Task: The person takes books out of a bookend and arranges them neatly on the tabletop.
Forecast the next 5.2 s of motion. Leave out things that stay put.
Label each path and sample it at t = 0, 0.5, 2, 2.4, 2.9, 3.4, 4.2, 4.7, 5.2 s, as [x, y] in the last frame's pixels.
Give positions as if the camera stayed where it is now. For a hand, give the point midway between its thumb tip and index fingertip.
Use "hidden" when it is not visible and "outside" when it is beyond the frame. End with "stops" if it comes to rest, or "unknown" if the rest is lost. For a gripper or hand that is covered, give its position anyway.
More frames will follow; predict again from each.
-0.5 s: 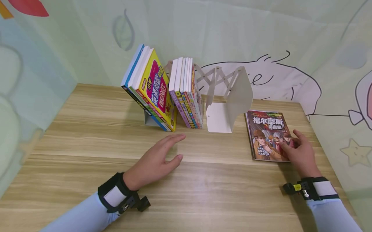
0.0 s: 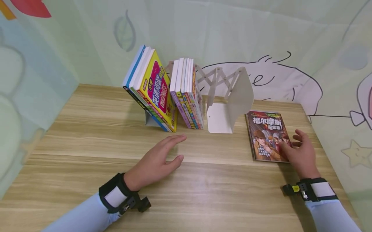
white Caigentan book with magenta title band: [197, 97] [197, 97] [197, 97] [197, 97] [199, 97] [200, 101] [199, 106] [196, 114] [196, 128]
right hand: [281, 134] [253, 139] [215, 158] [218, 161] [218, 164] [218, 166] [219, 167] [218, 167] [219, 162]

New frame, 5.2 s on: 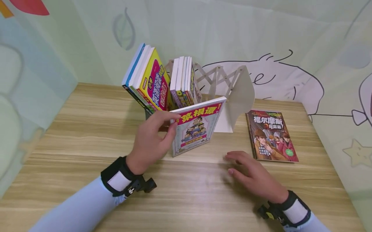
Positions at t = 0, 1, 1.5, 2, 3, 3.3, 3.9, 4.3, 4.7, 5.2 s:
white Caigentan book with magenta title band: [196, 127] [216, 157] [228, 153] [266, 137] [270, 137] stops
left hand: [171, 122] [184, 153] [187, 157] [184, 159] [186, 162] [187, 162] [187, 163] [186, 163] [184, 158] [181, 153]
right hand: [219, 162] [224, 159] [239, 155] [272, 145] unknown

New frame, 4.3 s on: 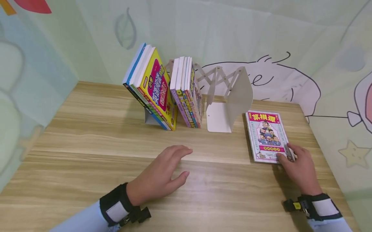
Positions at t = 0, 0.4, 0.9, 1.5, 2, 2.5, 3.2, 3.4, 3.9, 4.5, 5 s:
beige Caigentan book with blue title band: [195, 95] [195, 95] [195, 95] [195, 95] [195, 95] [195, 95] [198, 98] [198, 98] [199, 98] [199, 98] [197, 107]
left hand: [184, 161] [182, 156] [180, 152] [183, 152] [185, 127] [191, 108] [190, 118] [190, 115] [190, 111] [189, 108] [189, 114]
right hand: [274, 148] [265, 144] [221, 150] [205, 157] [206, 160] [207, 162] [206, 164] stops

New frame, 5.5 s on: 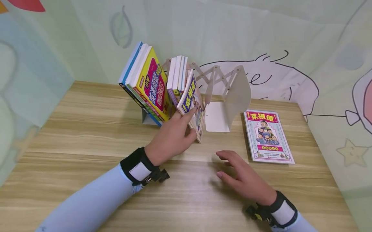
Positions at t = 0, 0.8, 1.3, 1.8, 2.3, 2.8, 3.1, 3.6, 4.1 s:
beige Caigentan book with blue title band: [192, 106] [204, 136] [216, 154] [227, 147] [269, 138] [273, 140] [269, 139] [267, 136] [267, 136]
left hand: [189, 118] [188, 138] [196, 154] [192, 151] [187, 148] [184, 147] [184, 148] [185, 151] [188, 154]
right hand: [209, 162] [219, 147] [225, 149] [239, 144] [275, 133] [283, 134] [281, 132] [274, 135] [274, 134]

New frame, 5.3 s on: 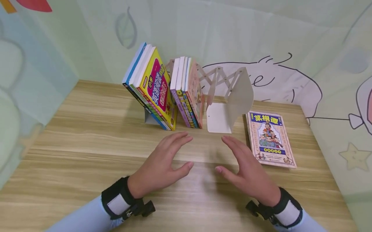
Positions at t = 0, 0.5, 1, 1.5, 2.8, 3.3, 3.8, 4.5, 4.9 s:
left hand: [186, 149] [186, 147] [187, 145] [185, 146] [185, 141] [193, 117] [195, 105] [191, 108] [189, 111]
right hand: [211, 152] [210, 147] [209, 146] [209, 147] [201, 132] [204, 138] [210, 141] [217, 143] [218, 146]

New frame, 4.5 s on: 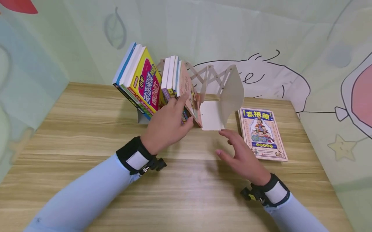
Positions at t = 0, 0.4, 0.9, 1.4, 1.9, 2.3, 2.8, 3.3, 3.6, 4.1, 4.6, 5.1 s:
pink Journey to the West book: [189, 94] [189, 97] [187, 112] [192, 133] [203, 146] [207, 146] [243, 138] [275, 130] [266, 137] [265, 135] stops
left hand: [183, 106] [181, 109] [171, 113] [166, 129] [170, 143] [172, 146] [166, 150] [165, 145] [159, 142] [163, 147] [164, 149] [164, 145]
right hand: [210, 141] [211, 143] [212, 142] [210, 143] [212, 149] [219, 148] [251, 136] [281, 133] [277, 136] [276, 133] [266, 137] [262, 135]

